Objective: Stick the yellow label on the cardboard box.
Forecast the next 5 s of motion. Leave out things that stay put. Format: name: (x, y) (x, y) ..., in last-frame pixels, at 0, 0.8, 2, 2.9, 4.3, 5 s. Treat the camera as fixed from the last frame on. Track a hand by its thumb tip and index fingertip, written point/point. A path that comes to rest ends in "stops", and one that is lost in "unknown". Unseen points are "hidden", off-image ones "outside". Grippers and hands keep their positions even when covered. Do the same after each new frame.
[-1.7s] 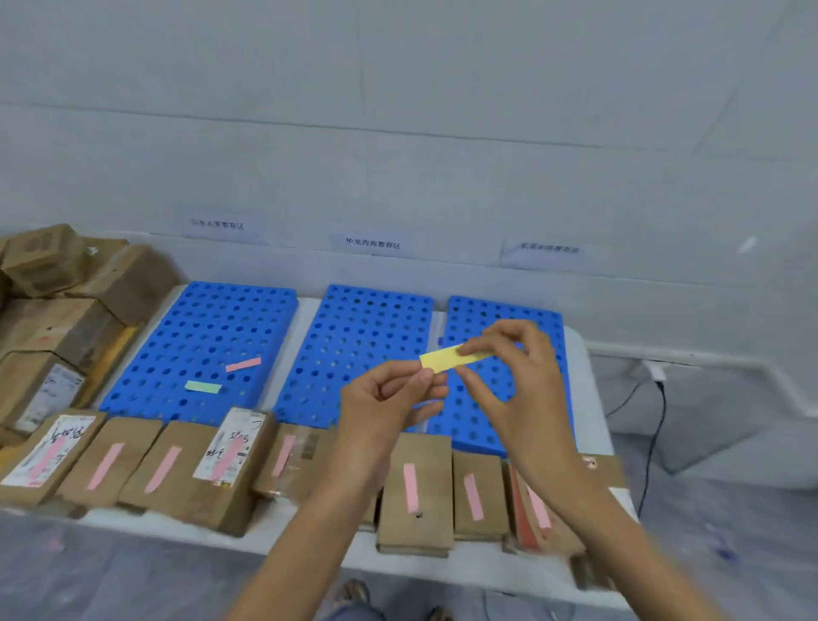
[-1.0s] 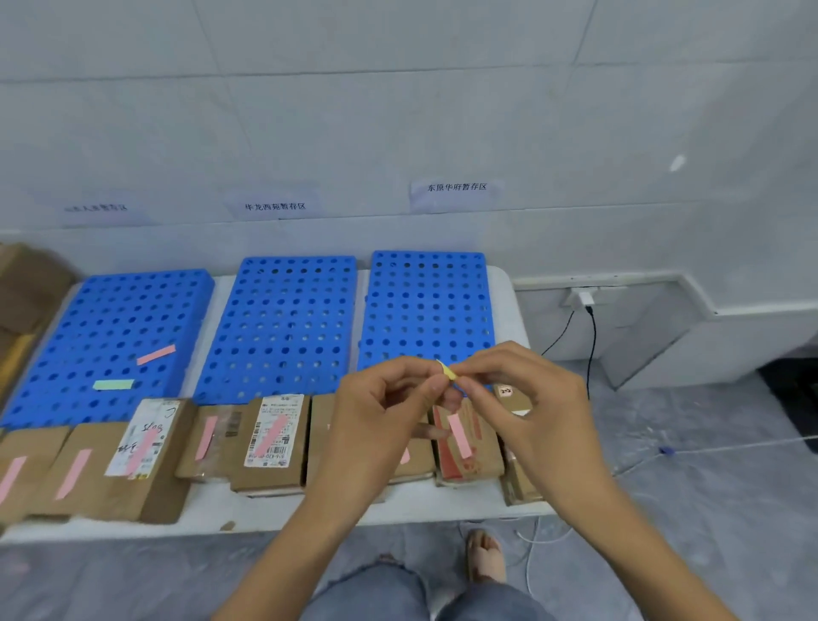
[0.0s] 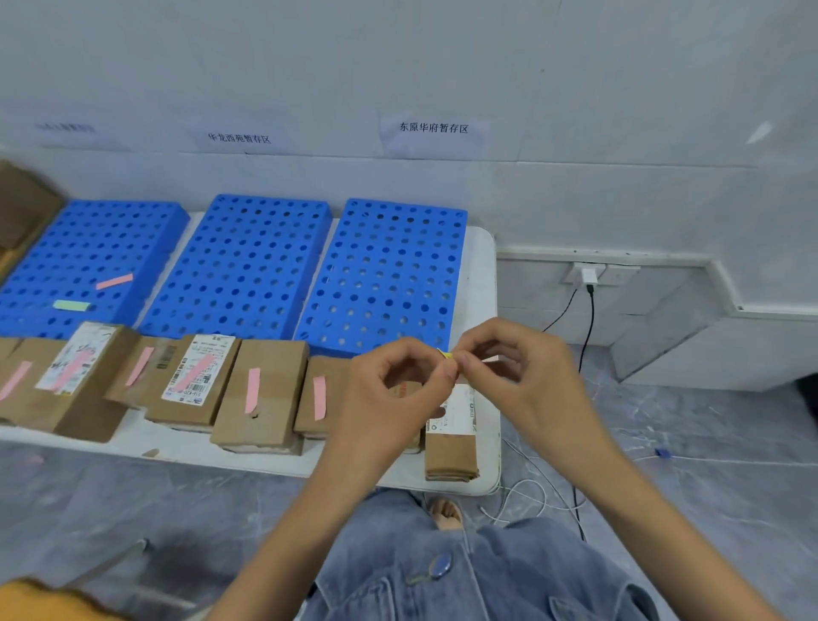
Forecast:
yellow sticky label pad: (447, 356) (430, 383) (376, 408) outside outside outside
yellow label strip: hidden (467, 349) (454, 408) hidden hidden hidden
left hand: (451, 363)/(450, 373) (409, 390)/(407, 398) (358, 415)/(359, 421) outside outside outside
right hand: (451, 359)/(454, 363) (486, 339)/(477, 345) (451, 424)/(455, 382) (41, 342)/(31, 347) outside outside

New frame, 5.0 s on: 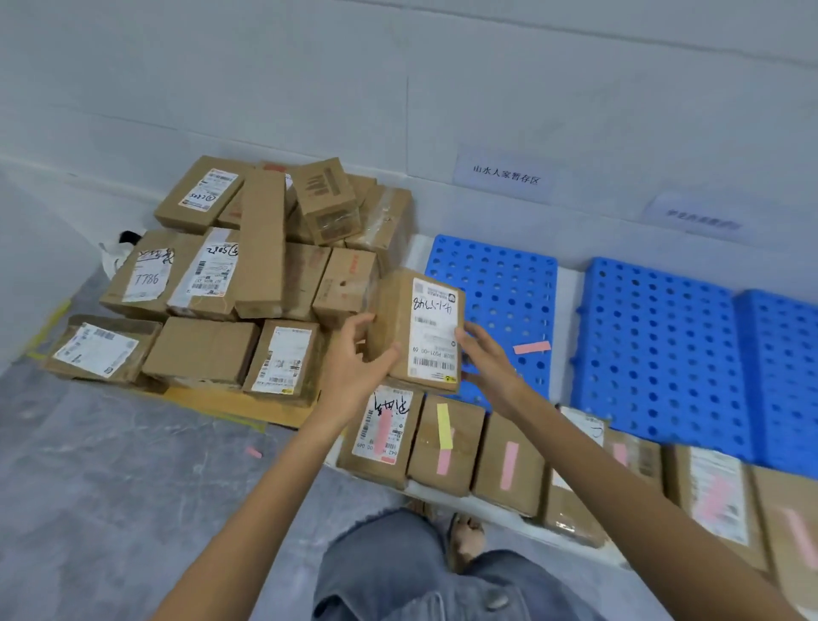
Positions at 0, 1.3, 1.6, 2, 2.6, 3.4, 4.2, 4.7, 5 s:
yellow sticky label pad: (445, 425) (570, 393) (623, 396) (625, 403) (607, 391) (624, 382) (619, 394) (621, 400) (622, 407)
small cardboard box with shipping label: (417, 329) (541, 443) stops
left hand: (399, 343)/(378, 315) (559, 426)/(578, 341) (582, 387)/(569, 356) (602, 405)/(604, 406) (598, 393)/(608, 392) (613, 376)/(626, 378) (608, 387)/(616, 388) stops
right hand: (454, 332)/(449, 328) (567, 384)/(561, 362) (633, 393)/(625, 388) (633, 402)/(631, 399) (607, 392)/(604, 395) (624, 375)/(612, 380) (616, 380)/(612, 381) (618, 381)/(614, 387) (615, 392)/(613, 391)

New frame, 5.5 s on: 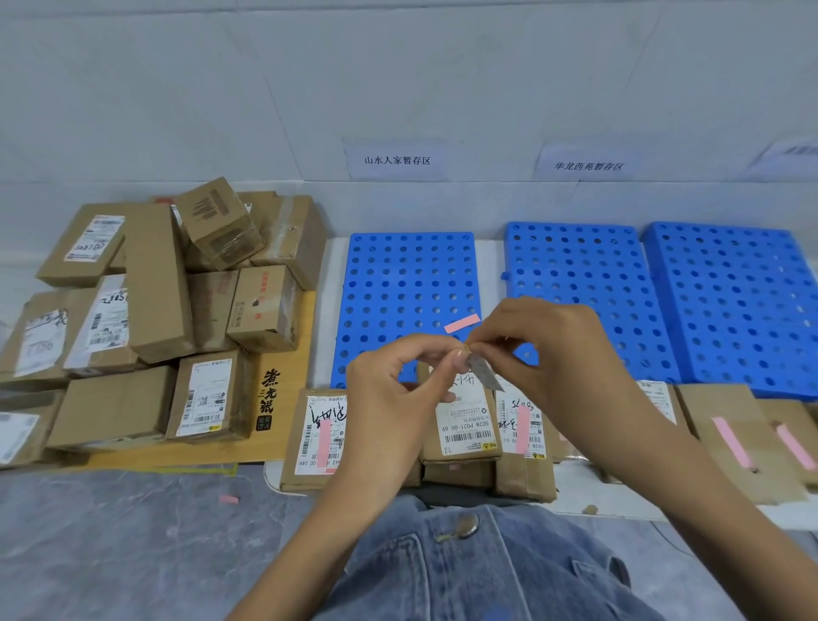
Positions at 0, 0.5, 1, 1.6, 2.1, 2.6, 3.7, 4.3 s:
yellow sticky label pad: (478, 366) (474, 367) (461, 357) (459, 349) (450, 332) (461, 322) (455, 328) (454, 323)
left hand: (465, 354)/(471, 351) (465, 359)/(471, 357) (456, 348)/(461, 350) (447, 352)/(456, 352) (449, 341)/(451, 337) (449, 335)/(455, 330) (447, 331)/(447, 342) (430, 341)/(453, 331)
right hand: (473, 348)/(468, 360) (467, 354)/(468, 362) (468, 334)/(458, 342) (467, 346)/(463, 349) (451, 331)/(454, 339) (462, 323)/(460, 308) (450, 326)/(459, 324) (454, 316)/(457, 310)

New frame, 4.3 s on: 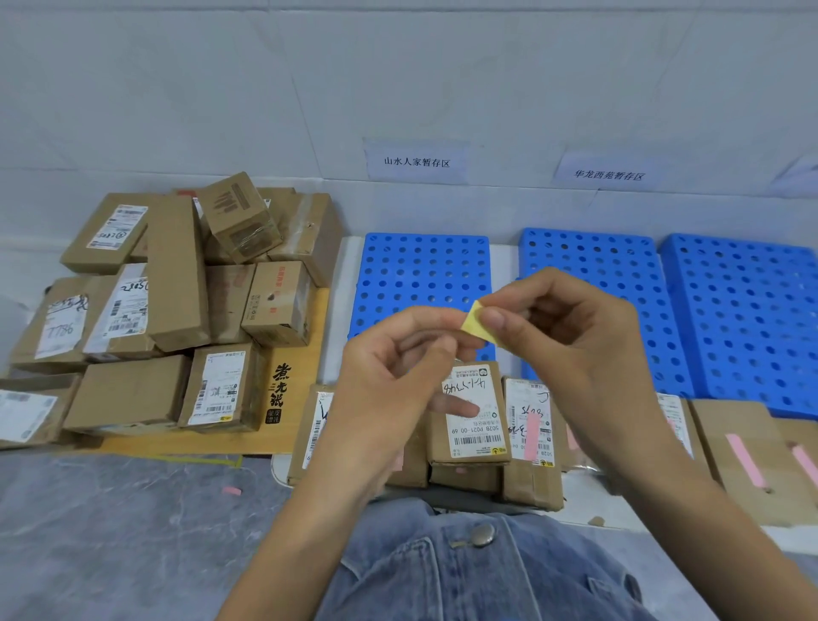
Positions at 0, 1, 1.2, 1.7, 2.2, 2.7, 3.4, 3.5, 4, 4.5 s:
yellow sticky label pad: (479, 324) (477, 333) (478, 333) (489, 322) (448, 322) (436, 332) (375, 392) (363, 415) (363, 436) (361, 434)
yellow label strip: hidden hidden hidden hidden hidden hidden (478, 349) (482, 356) (467, 407) (463, 413)
left hand: (452, 341)/(477, 332) (474, 342)/(483, 336) (473, 351)/(484, 334) (454, 333)/(466, 322) (437, 328)/(444, 327) (432, 335)/(436, 340) (353, 403)/(360, 404) (344, 416)/(351, 418) (339, 436)/(339, 439) (451, 409)/(439, 386)
right hand: (480, 317)/(483, 311) (475, 328)/(478, 322) (476, 325)/(479, 319) (463, 325)/(467, 317) (456, 320)/(459, 322) (438, 338)/(437, 330) (494, 347)/(488, 337) (495, 352)/(492, 348) (469, 437)/(468, 429) (458, 420)/(453, 377)

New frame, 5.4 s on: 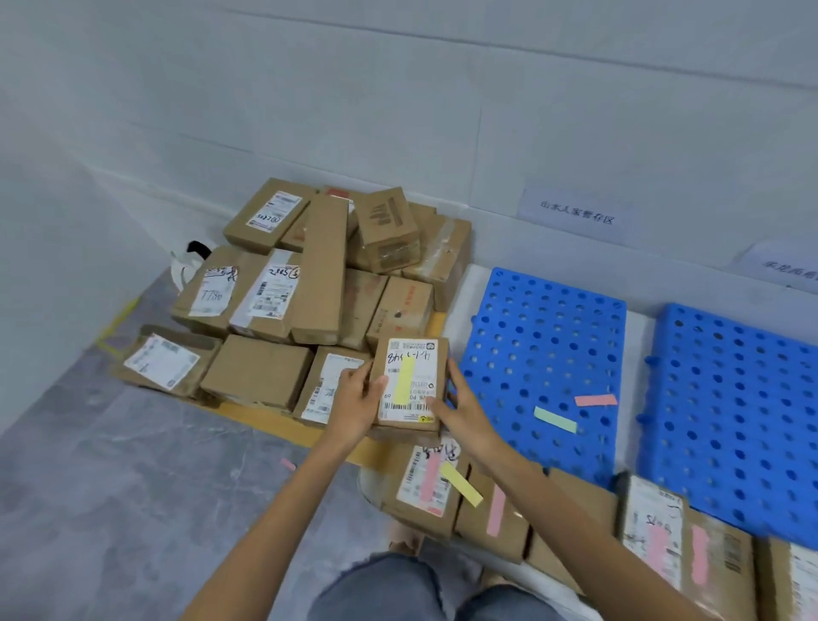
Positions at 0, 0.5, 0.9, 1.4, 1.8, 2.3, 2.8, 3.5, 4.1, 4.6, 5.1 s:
yellow sticky label pad: (461, 484) (461, 484) (461, 484) (461, 484) (461, 484) (461, 484) (463, 488) (638, 531) (717, 533) (728, 531) (744, 541)
yellow label strip: (404, 380) (380, 387) hidden hidden hidden hidden hidden hidden hidden hidden hidden
small cardboard box with shipping label: (409, 387) (397, 387) (394, 386) (384, 398) stops
long narrow cardboard box: (321, 269) (321, 269) (321, 269) (322, 266) (331, 266) (514, 381) (585, 496) (614, 532) stops
left hand: (393, 371)/(387, 368) (371, 387)/(373, 381) (355, 386)/(372, 378) (314, 285)/(290, 276) (314, 308)/(309, 287) (531, 425)/(495, 376) (470, 492)/(445, 452) (620, 502)/(613, 487) (686, 530)/(686, 516) (688, 517)/(699, 515) (715, 533)/(726, 541)
right hand: (429, 398)/(448, 356) (401, 402)/(407, 368) (392, 409)/(385, 377) (346, 307)/(353, 295) (316, 296)/(350, 301) (554, 433)/(534, 412) (597, 518)/(602, 501) (638, 537)/(628, 523) (719, 526)/(691, 514) (730, 523)/(705, 511) (737, 543)/(735, 534)

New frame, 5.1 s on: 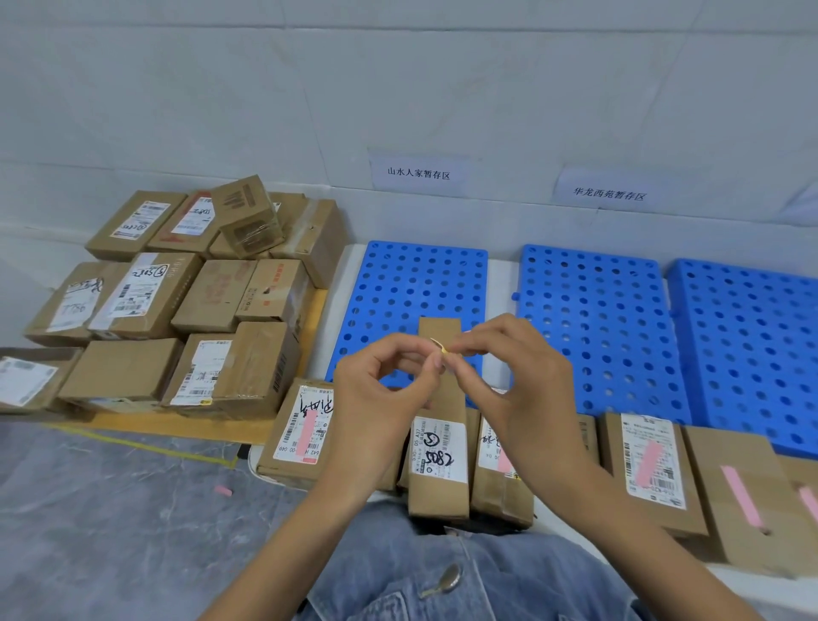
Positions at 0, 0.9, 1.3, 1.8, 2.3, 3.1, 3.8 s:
yellow sticky label pad: (440, 347) (446, 354) (440, 368) (427, 376) (387, 375) (396, 461) (361, 451)
yellow label strip: hidden hidden hidden hidden (435, 359) (445, 449) (437, 443)
left hand: (439, 357)/(443, 358) (445, 364)/(448, 363) (438, 371)/(441, 370) (421, 372)/(421, 376) (363, 382)/(367, 387) (401, 426)/(389, 418) (424, 440)/(418, 411)
right hand: (447, 356)/(445, 349) (447, 364)/(448, 369) (444, 372)/(445, 378) (438, 370)/(436, 376) (456, 351)/(457, 356) (439, 451)/(439, 448) (428, 473)/(424, 403)

